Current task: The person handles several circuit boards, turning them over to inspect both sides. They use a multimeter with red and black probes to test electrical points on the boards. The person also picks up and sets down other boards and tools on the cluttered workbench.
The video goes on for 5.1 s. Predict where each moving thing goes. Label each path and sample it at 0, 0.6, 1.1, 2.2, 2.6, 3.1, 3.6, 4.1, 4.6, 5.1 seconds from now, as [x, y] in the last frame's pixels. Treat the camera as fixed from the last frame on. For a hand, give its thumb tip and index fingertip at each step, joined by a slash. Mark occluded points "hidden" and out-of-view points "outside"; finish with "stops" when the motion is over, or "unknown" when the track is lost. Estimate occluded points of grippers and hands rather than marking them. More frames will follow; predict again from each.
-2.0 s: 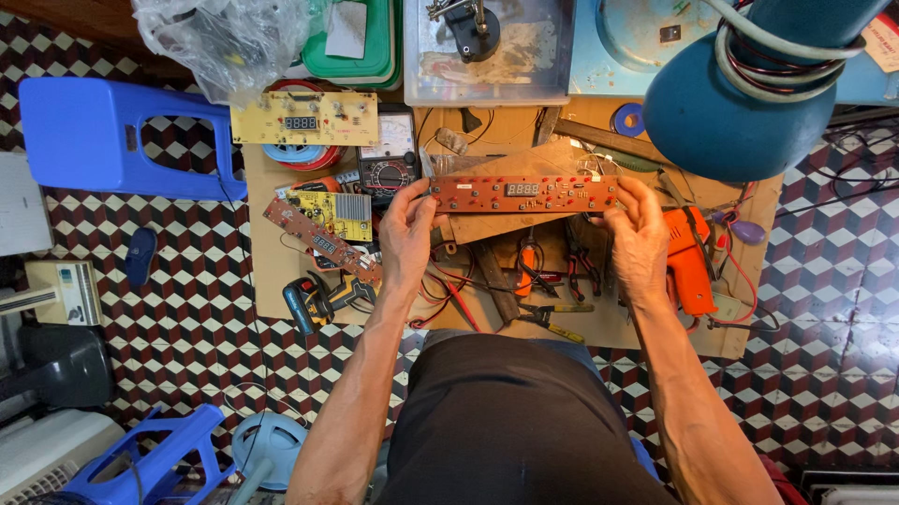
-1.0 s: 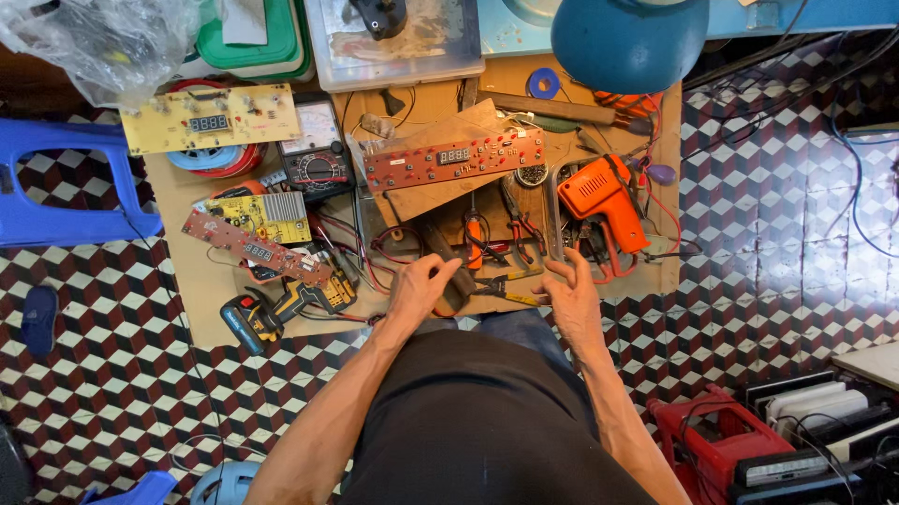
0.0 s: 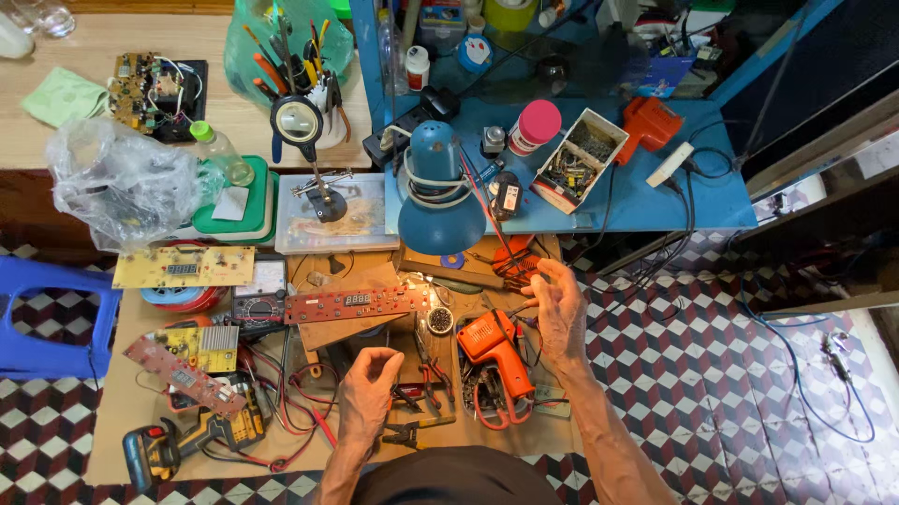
long reddish-brown display circuit board with white connector: [183, 376] [183, 376] [196, 355] [232, 327] [235, 324] [235, 324] [203, 325] [274, 329] [400, 328] [432, 330]
left hand: [400, 354]/[395, 352] [340, 379]/[349, 376] [267, 378]/[239, 389] [253, 335]/[256, 336] [178, 338]/[171, 345] [198, 326]/[203, 327] [160, 306]/[165, 307] [216, 302]/[214, 296] [327, 278]/[336, 266] [355, 268]/[377, 277]
right hand: [541, 276]/[545, 261] [408, 349]/[401, 317] [382, 355]/[383, 324] [340, 362]/[347, 343] [339, 362]/[347, 344] [322, 366]/[332, 351] [326, 375]/[333, 361] [342, 339]/[344, 327] [452, 351]/[442, 342] [486, 365]/[472, 359]

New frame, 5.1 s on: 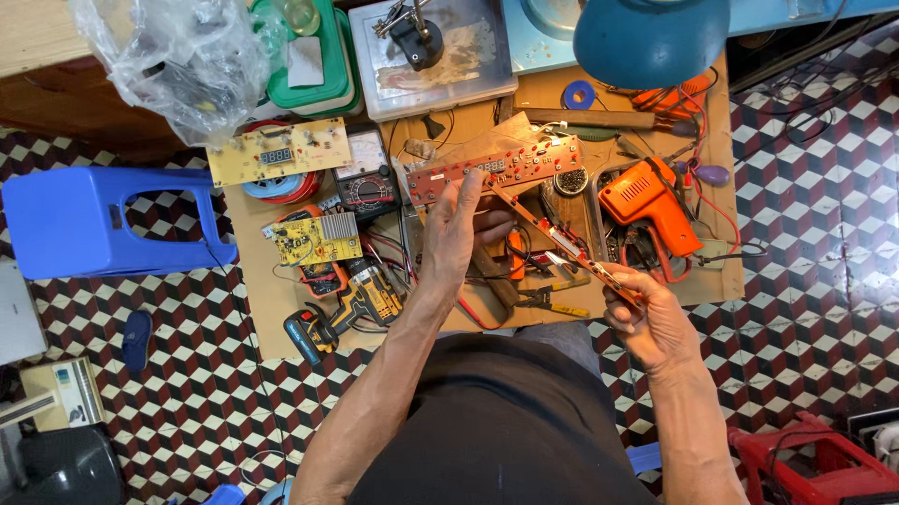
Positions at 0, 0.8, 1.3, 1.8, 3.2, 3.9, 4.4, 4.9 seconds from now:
long reddish-brown display circuit board with white connector: [562, 243] [617, 226] [578, 219] [254, 165] [305, 127] stops
orange digital multimeter: [323, 278] [323, 278] [323, 278] [323, 278] [323, 278] [281, 254] [242, 284] outside
left hand: [471, 180]/[490, 185] [524, 174]/[540, 170] [474, 186]/[482, 181] [195, 186]/[204, 178] [219, 200]/[208, 200] [290, 257]/[282, 254] [187, 335]/[274, 244] outside
right hand: [626, 277]/[604, 269] [697, 260]/[687, 244] [655, 230]/[637, 214] [490, 255]/[491, 233] [468, 274]/[478, 264] [469, 285]/[470, 268] [379, 345]/[351, 310] [395, 360]/[408, 356]

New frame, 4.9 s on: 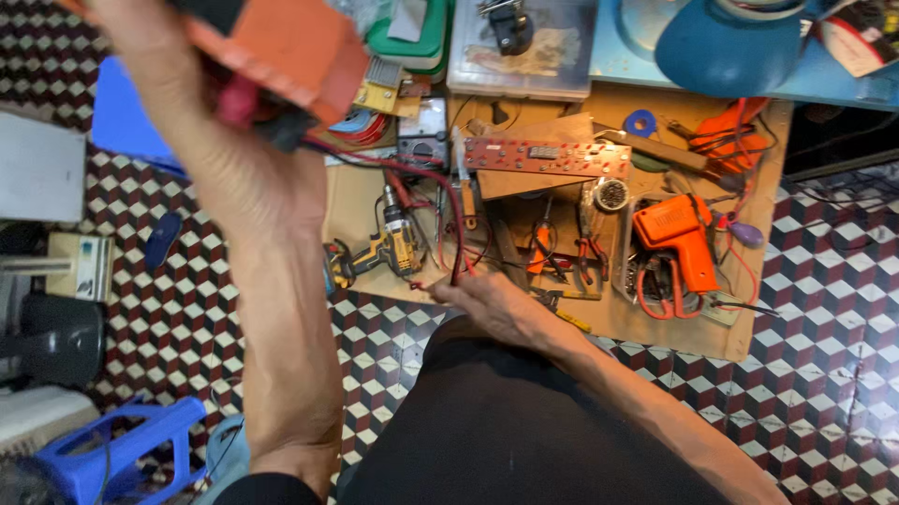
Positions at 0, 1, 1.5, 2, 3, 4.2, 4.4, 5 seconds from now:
orange digital multimeter: [260, 49] [134, 128] outside [641, 137] [657, 237] [686, 228] [686, 225] [684, 239]
red and black test leads: [452, 210] [510, 68] [856, 64] [703, 335] [610, 305] stops
left hand: [146, 45]/outside [47, 113]/[105, 90] outside [644, 134]/[650, 107] [646, 219]/[629, 220] [676, 187]/[693, 193] [671, 178]/[695, 174] [678, 192]/[685, 202]
right hand: [444, 294]/[451, 300] [430, 150]/[433, 175] [638, 242]/[630, 244] [758, 308]/[740, 308] [667, 261]/[674, 263] [683, 245]/[696, 244] [680, 245]/[694, 245] [683, 256]/[687, 244]

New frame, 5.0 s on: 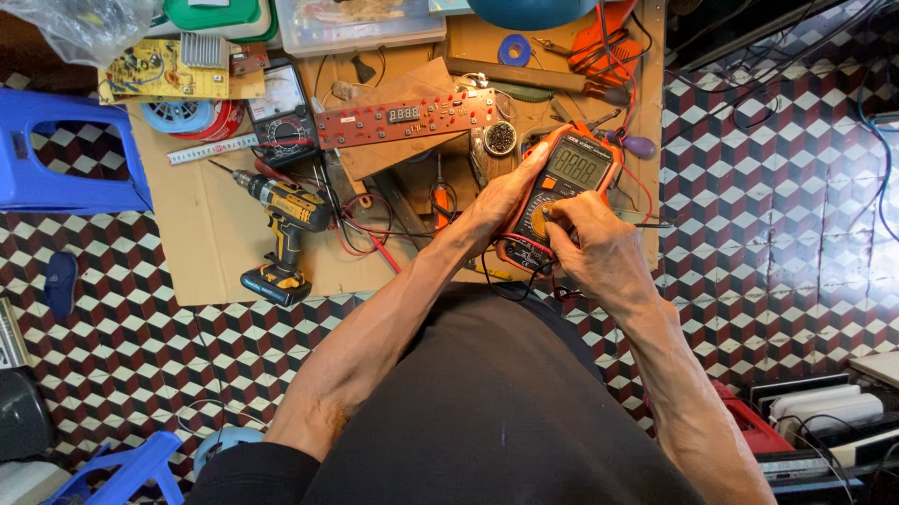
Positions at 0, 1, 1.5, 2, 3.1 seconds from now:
orange digital multimeter: [556, 201] [551, 200] [547, 202] [546, 213] [438, 248]
left hand: [536, 151]/[558, 152] [525, 153]/[554, 150] [522, 153]/[553, 151] [530, 163]/[548, 175] [416, 249]/[425, 221]
right hand: [550, 228]/[552, 212] [543, 228]/[551, 216] [539, 231]/[546, 217] [535, 241]/[534, 224] [502, 310]/[503, 293]

